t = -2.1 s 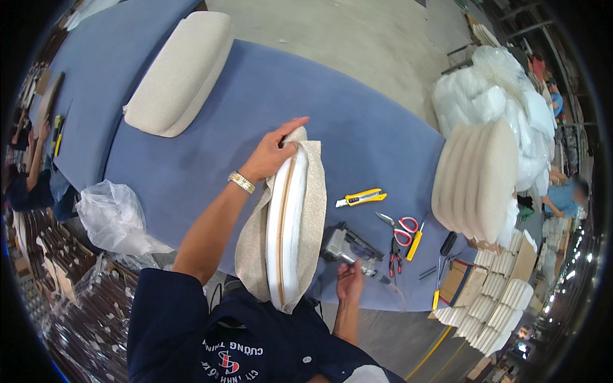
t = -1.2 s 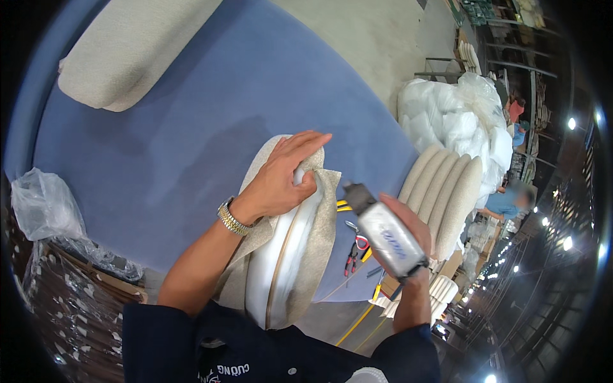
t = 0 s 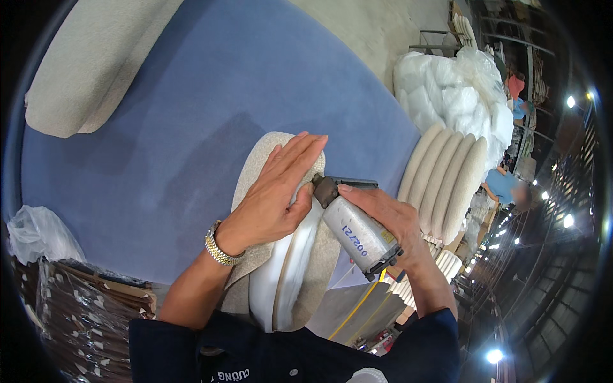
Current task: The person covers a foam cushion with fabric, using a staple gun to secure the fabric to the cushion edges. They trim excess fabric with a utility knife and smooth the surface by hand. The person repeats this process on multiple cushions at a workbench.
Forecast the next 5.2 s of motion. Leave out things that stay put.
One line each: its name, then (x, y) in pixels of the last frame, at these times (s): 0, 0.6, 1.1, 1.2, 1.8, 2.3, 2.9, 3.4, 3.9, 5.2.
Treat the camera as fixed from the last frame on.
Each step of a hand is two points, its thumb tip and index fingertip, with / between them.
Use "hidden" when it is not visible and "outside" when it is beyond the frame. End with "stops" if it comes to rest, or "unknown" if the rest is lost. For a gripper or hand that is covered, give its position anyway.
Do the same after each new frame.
foam cushion with loose beige fabric cover: (285, 244) (285, 228) (274, 219) (276, 216) (292, 211) (282, 203) (272, 246) (274, 276) outside (287, 329)
silver pneumatic staple gun: (356, 228) (354, 216) (349, 220) (351, 223) (363, 216) (364, 212) (349, 217) (319, 249) (317, 255) (317, 255)
left hand: (299, 189)/(324, 139) (298, 185)/(320, 136) (315, 125)/(316, 163) (317, 125)/(316, 162) (339, 131)/(323, 163) (332, 125)/(317, 157) (305, 106)/(305, 145) (312, 113)/(306, 166) outside/(372, 371) (297, 370)/(272, 336)
right hand: (349, 245)/(341, 187) (351, 249)/(330, 168) (346, 240)/(323, 171) (349, 231)/(322, 171) (354, 223)/(338, 168) (346, 207)/(334, 159) (342, 238)/(343, 181) (317, 248)/(332, 234) (313, 373)/(325, 371) (375, 295)/(375, 292)

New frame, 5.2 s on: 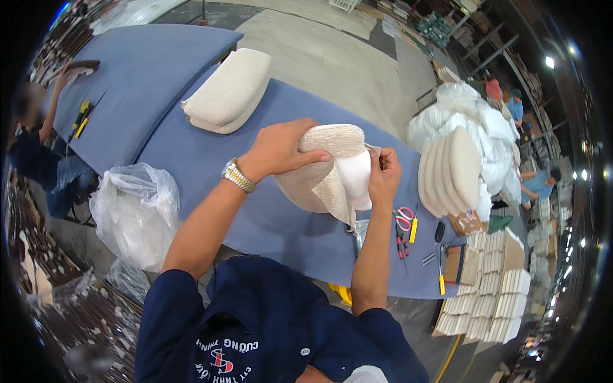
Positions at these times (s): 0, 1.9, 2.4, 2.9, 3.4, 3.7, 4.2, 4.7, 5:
foam cushion with loose beige fabric cover: (328, 174) (320, 202) (338, 173) (333, 168) (344, 174) (340, 164) (350, 164) (345, 166) (345, 166)
left hand: (328, 155)/(314, 130) (327, 142)/(324, 151) (338, 144)/(336, 139) (347, 131)/(358, 143) (367, 144)/(359, 157) (354, 137)/(353, 140) (354, 166)/(356, 158) (358, 137)/(364, 144) (361, 142)/(366, 151)
right hand: (368, 150)/(371, 154) (341, 141)/(341, 142) (345, 142)/(347, 138) (352, 145)/(354, 138) (362, 147)/(367, 147) (356, 147)/(363, 151) (362, 154)/(368, 159) (363, 153)/(368, 156) (356, 154)/(364, 149)

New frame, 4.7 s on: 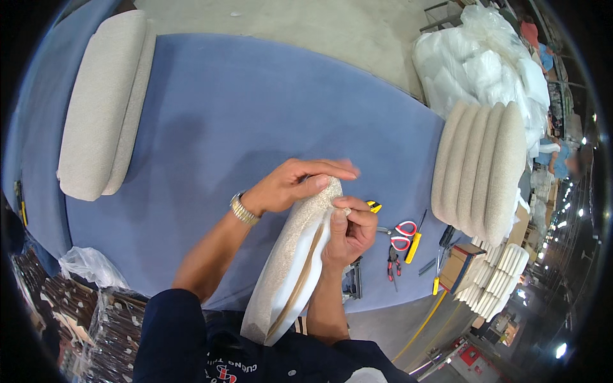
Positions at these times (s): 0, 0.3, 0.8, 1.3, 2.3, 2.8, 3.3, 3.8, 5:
silver pneumatic staple gun: (351, 280) (351, 280) (351, 280) (351, 280) (351, 280) (351, 280) (351, 280) (351, 280) (414, 275)
left hand: (325, 174)/(343, 172) (332, 182)/(346, 188) (310, 223)/(304, 181) (304, 206)/(318, 181) (312, 181)/(337, 173) (329, 202)/(347, 183) (330, 213)/(351, 181) (323, 204)/(357, 175) (335, 221)/(363, 176)
right hand: (334, 212)/(346, 213) (322, 210)/(341, 194) (322, 182)/(325, 180) (341, 193)/(332, 196) (338, 231)/(335, 229) (326, 228)/(330, 228) (318, 228)/(330, 225) (336, 226)/(348, 209) (395, 276)/(412, 237)

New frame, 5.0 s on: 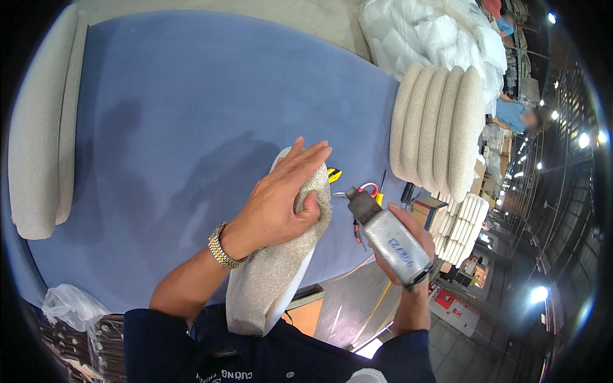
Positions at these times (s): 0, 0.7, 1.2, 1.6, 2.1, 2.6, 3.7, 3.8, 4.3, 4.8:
foam cushion with loose beige fabric cover: (278, 251) (272, 256) (274, 238) (272, 241) (279, 246) (279, 247) (293, 244) (293, 244) (291, 237) (291, 233)
silver pneumatic staple gun: (391, 241) (360, 235) (358, 221) (351, 231) (364, 230) (364, 230) (382, 238) (382, 236) (377, 221) (368, 224)
left hand: (302, 199)/(327, 148) (309, 205)/(331, 155) (321, 160)/(336, 162) (345, 159)/(315, 180) (354, 164)/(319, 178) (354, 161)/(325, 180) (361, 167)/(325, 178) (360, 167)/(326, 179) (359, 161)/(330, 180) (355, 143)/(342, 177)
right hand: (372, 246)/(385, 206) (364, 253)/(348, 201) (357, 248)/(343, 181) (354, 241)/(337, 198) (358, 257)/(350, 193) (361, 254)/(355, 193) (372, 249)/(371, 201) (371, 254)/(371, 200) (371, 241)/(358, 185) (359, 243)/(356, 188)

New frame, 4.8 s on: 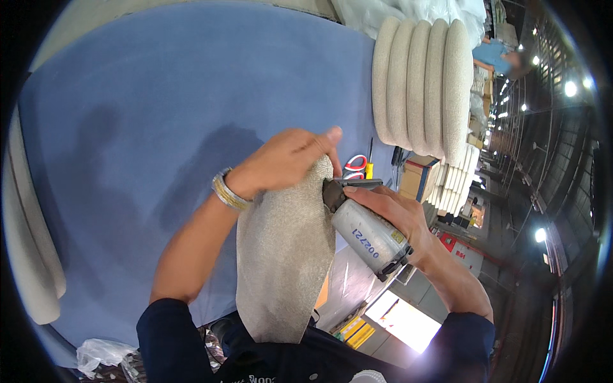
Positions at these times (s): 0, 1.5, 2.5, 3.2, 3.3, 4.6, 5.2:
foam cushion with loose beige fabric cover: (285, 247) (296, 245) (281, 254) (304, 273) (299, 270) (296, 264) (300, 263)
silver pneumatic staple gun: (367, 230) (378, 223) (380, 235) (323, 256) stops
left hand: (339, 134)/(328, 171) (342, 135)/(303, 165) (313, 124)/(307, 151) (292, 201)/(285, 188) (291, 201)/(282, 188) (281, 205)/(280, 183) (304, 204)/(322, 182)
right hand: (359, 245)/(348, 190) (367, 241)/(356, 182) (366, 248)/(380, 207) (326, 211)/(342, 182) (319, 194)/(331, 168) (317, 184)/(319, 180) (320, 176)/(325, 173)

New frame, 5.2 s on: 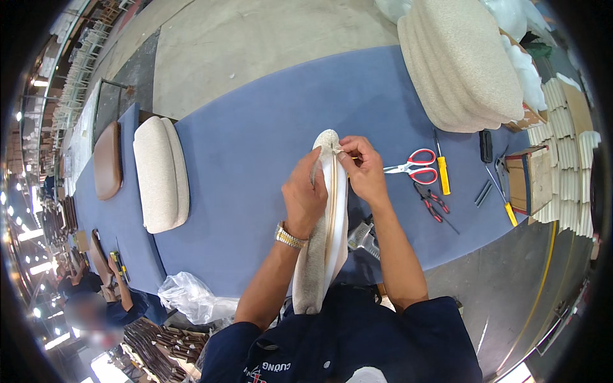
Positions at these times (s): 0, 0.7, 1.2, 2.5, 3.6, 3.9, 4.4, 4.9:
yellow utility knife: (363, 156) (363, 156) (350, 165) (283, 128) (355, 156) (357, 151) (348, 140) (369, 128)
left hand: (314, 169)/(322, 150) (321, 162)/(321, 145) (320, 161)/(323, 153) (274, 150)/(277, 137) (315, 157)/(318, 155) (314, 152)/(313, 149) (315, 155)/(313, 139) (337, 141)/(334, 123)
right hand: (340, 155)/(342, 151) (338, 158)/(336, 150) (346, 163)/(355, 147) (337, 141)/(338, 114) (341, 160)/(349, 150) (338, 151)/(354, 143) (330, 138)/(347, 130) (349, 128)/(364, 117)

